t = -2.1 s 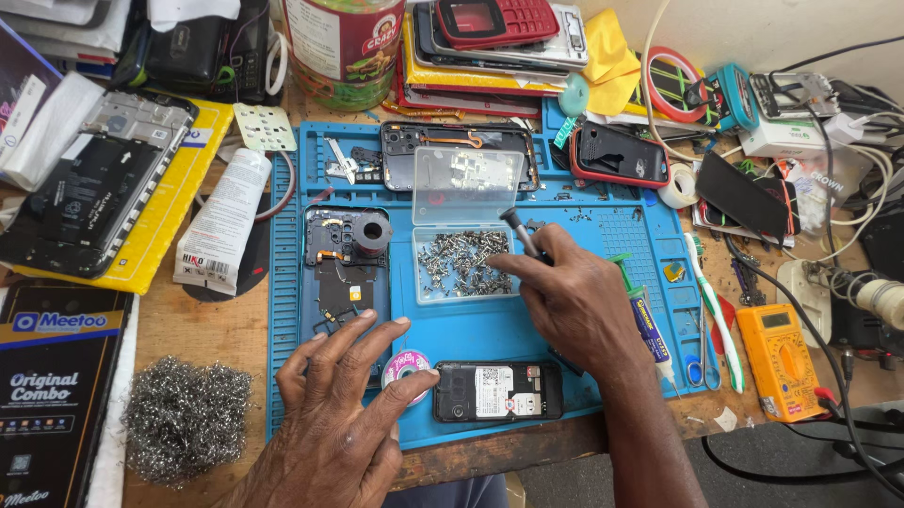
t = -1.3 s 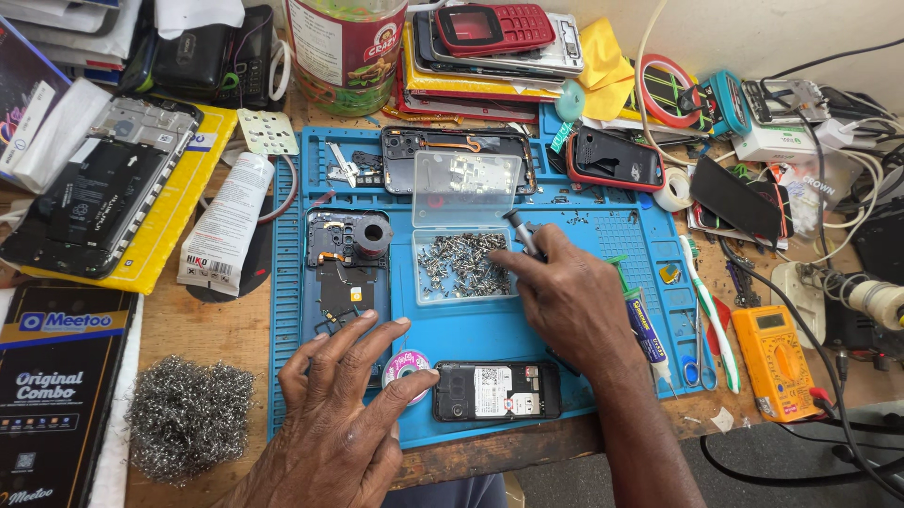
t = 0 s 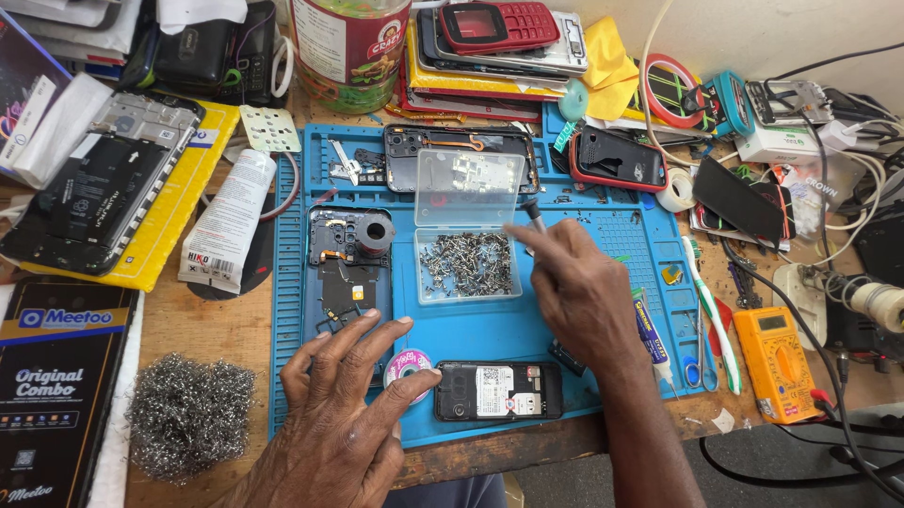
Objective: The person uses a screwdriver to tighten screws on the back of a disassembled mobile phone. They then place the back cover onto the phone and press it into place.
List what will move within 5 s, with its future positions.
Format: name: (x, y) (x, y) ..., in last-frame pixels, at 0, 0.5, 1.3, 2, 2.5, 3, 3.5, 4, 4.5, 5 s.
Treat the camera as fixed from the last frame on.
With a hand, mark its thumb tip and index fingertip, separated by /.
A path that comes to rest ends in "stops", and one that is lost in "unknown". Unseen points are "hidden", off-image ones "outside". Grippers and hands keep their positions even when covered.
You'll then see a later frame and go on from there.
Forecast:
precision screwdriver with black and silver handle: (540, 227) (584, 231) (564, 233) (574, 229) (591, 253) (551, 333) (537, 331) (532, 330) (535, 349) (533, 356)
small wick spool with pink label: (410, 374) (410, 374) (410, 374) (410, 374) (410, 374) (420, 371) (407, 373) (404, 400) stops
left hand: (388, 430)/(426, 380) (389, 429)/(427, 377) (392, 431)/(430, 375) (395, 435)/(430, 375) (413, 427)/(430, 383) (430, 444)/(433, 397) (410, 403)/(417, 356) (426, 425)/(439, 370) (428, 425)/(438, 370) (425, 428)/(431, 366)
right hand: (536, 261)/(510, 223) (588, 221)/(602, 221) (549, 232)/(568, 220) (571, 223)/(588, 211) (595, 244)/(624, 201) (543, 333)/(594, 278) (525, 332)/(577, 280) (522, 331)/(572, 278) (516, 350)/(576, 309) (514, 356)/(578, 320)

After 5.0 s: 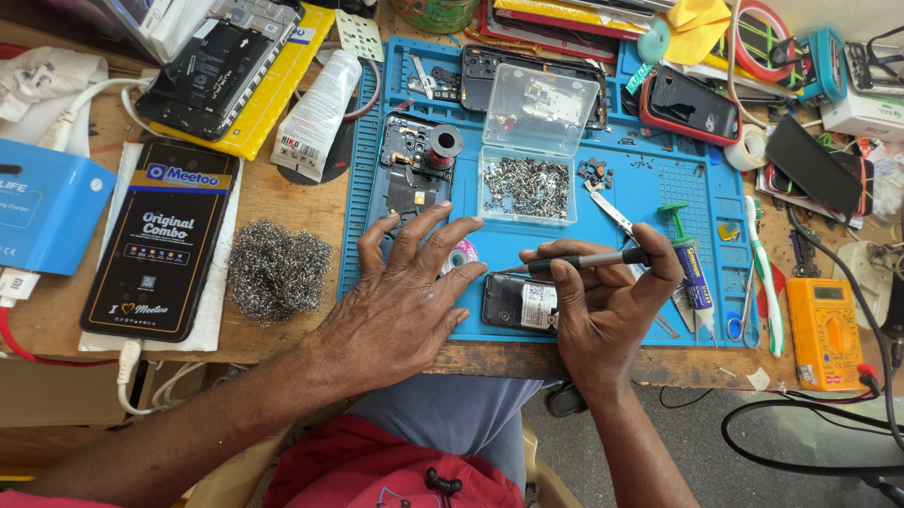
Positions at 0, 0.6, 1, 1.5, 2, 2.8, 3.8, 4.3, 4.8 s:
precision screwdriver with black and silver handle: (576, 261) (571, 266) (553, 267) (527, 249) (514, 248) (540, 250) hidden hidden hidden
small black phone with open back and white label: (537, 305) (537, 305) (537, 305) (524, 302) (523, 303) (529, 301) hidden hidden (583, 292)
left hand: (463, 320)/(476, 266) (466, 321)/(477, 268) (471, 330)/(479, 279) (481, 367)/(492, 301) (475, 364)/(489, 301) (481, 365)/(498, 303) unknown
right hand: (558, 262)/(628, 227) (554, 267)/(622, 232) (524, 275)/(578, 237) (508, 265)/(534, 208) (492, 262)/(507, 204) (506, 255)/(550, 197) unknown

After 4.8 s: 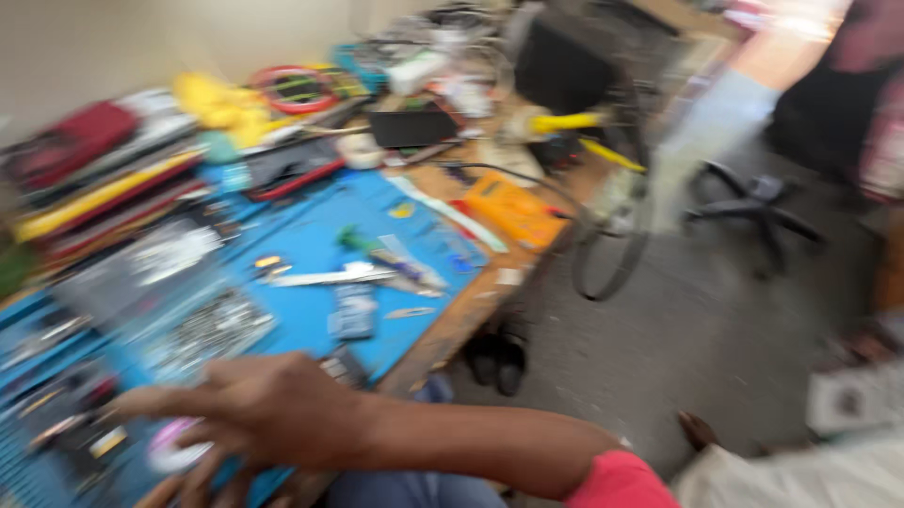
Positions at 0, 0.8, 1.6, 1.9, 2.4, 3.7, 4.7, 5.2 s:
precision screwdriver with black and silver handle: hidden (238, 356) (228, 279) (196, 296) (205, 274) (204, 296) (206, 272) (233, 267)
small black phone with open back and white label: (339, 371) (276, 415) (268, 419) stops
left hand: (293, 488)/(274, 436) outside/(217, 462) outside/(183, 458) (225, 499)/(182, 447) (230, 503)/(187, 451) (235, 505)/(185, 450) (230, 507)/(186, 450) (253, 504)/(211, 450)
right hand: (197, 440)/(137, 404) (220, 373)/(215, 310) (253, 304)/(209, 306) (224, 314)/(174, 320) (238, 293)/(191, 294) (225, 315)/(186, 321) (204, 278)/(171, 253) (222, 288)/(199, 247)

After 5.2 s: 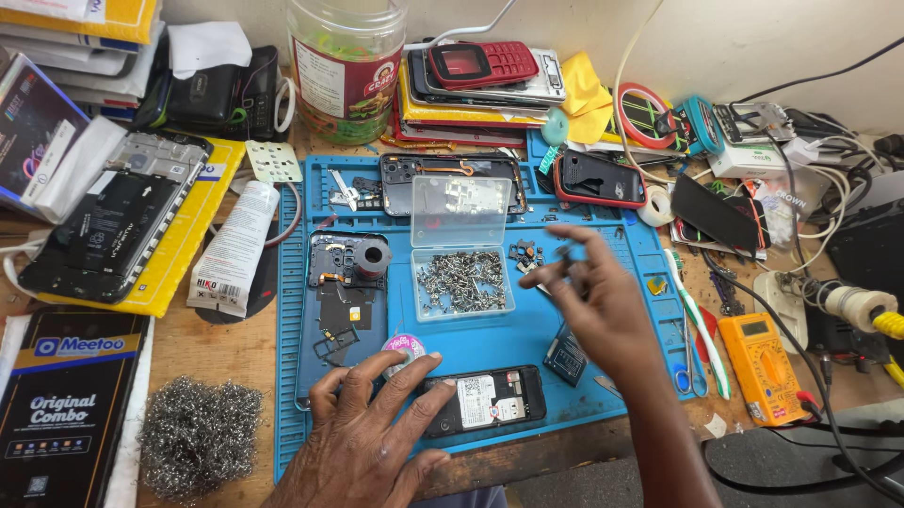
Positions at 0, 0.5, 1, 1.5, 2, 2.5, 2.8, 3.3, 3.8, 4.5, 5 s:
precision screwdriver with black and silver handle: (562, 264) (525, 264) (530, 261) (532, 258) (516, 264) (519, 270) (527, 266) (633, 265) (585, 256) (557, 257) (562, 256)
right hand: (542, 273)/(547, 228) (526, 280)/(518, 232) (537, 276)/(522, 231) (539, 280)/(525, 240) (520, 274)/(502, 243) (526, 282)/(505, 250) (534, 279)/(514, 249) (691, 226)/(606, 242) (552, 255)/(563, 246) (526, 257)/(526, 254) (536, 254)/(532, 253)

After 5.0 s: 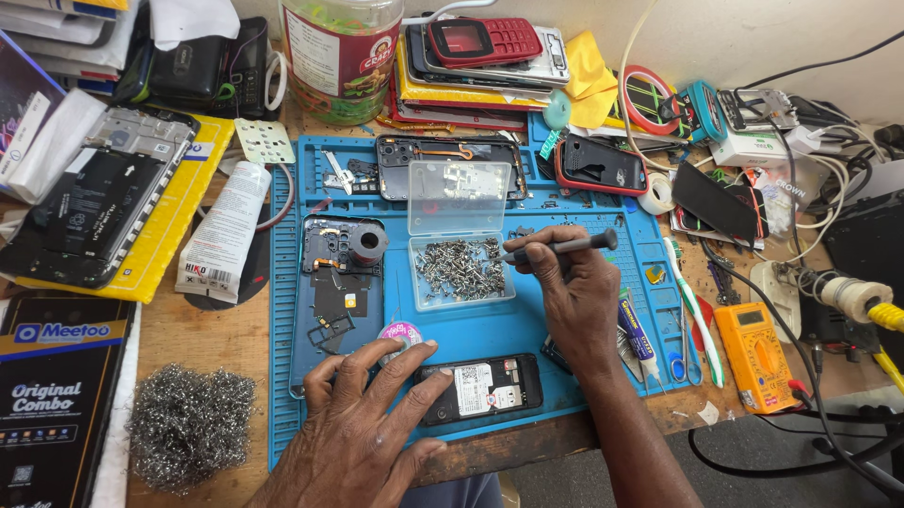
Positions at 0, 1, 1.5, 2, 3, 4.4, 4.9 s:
precision screwdriver with black and silver handle: (559, 248) (570, 247) (661, 361) (660, 384) (631, 352) stops
small black phone with open back and white label: (479, 388) (479, 388) (506, 385) stops
left hand: (437, 450)/(437, 380) (435, 452)/(437, 381) (486, 459)/(505, 384) (512, 427)/(542, 372) (523, 425)/(535, 362) stops
right hand: (533, 246)/(528, 245) (561, 237)/(551, 238) (652, 353)/(684, 327) (647, 380)/(730, 356) (618, 347)/(675, 319) (611, 345)/(664, 319) (612, 352)/(671, 325)

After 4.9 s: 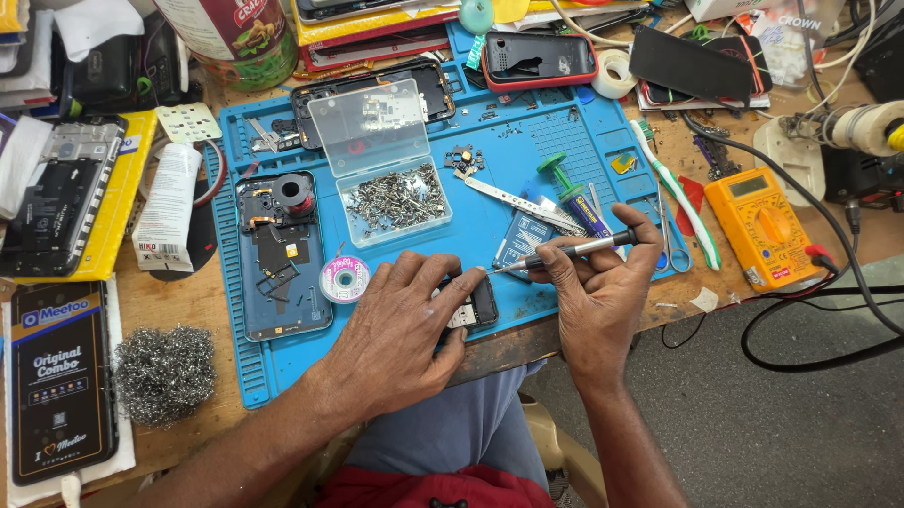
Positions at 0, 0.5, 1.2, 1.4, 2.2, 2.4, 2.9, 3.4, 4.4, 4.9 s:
precision screwdriver with black and silver handle: (568, 253) (567, 253) (555, 257) (564, 255) (548, 259) (550, 267) (546, 272) (547, 275) (552, 274) (535, 274)
small black phone with open back and white label: (452, 306) (452, 306) (447, 298) (446, 299) (433, 304) stops
left hand: (453, 335)/(473, 271) (463, 339)/(473, 268) (466, 326)/(469, 268) (465, 326)/(466, 267) (466, 303)/(458, 292) (464, 303)/(454, 295) (459, 301)/(448, 293) (460, 300)/(447, 297) (458, 328)/(464, 278) (458, 327)/(464, 277)
right hand: (547, 250)/(615, 209) (547, 250)/(613, 213) (527, 264)/(589, 219) (538, 259)/(604, 213) (535, 256)/(609, 208) (532, 264)/(612, 219) (522, 278)/(601, 229) (530, 281)/(611, 232) (526, 277)/(603, 243) (503, 275)/(562, 234)

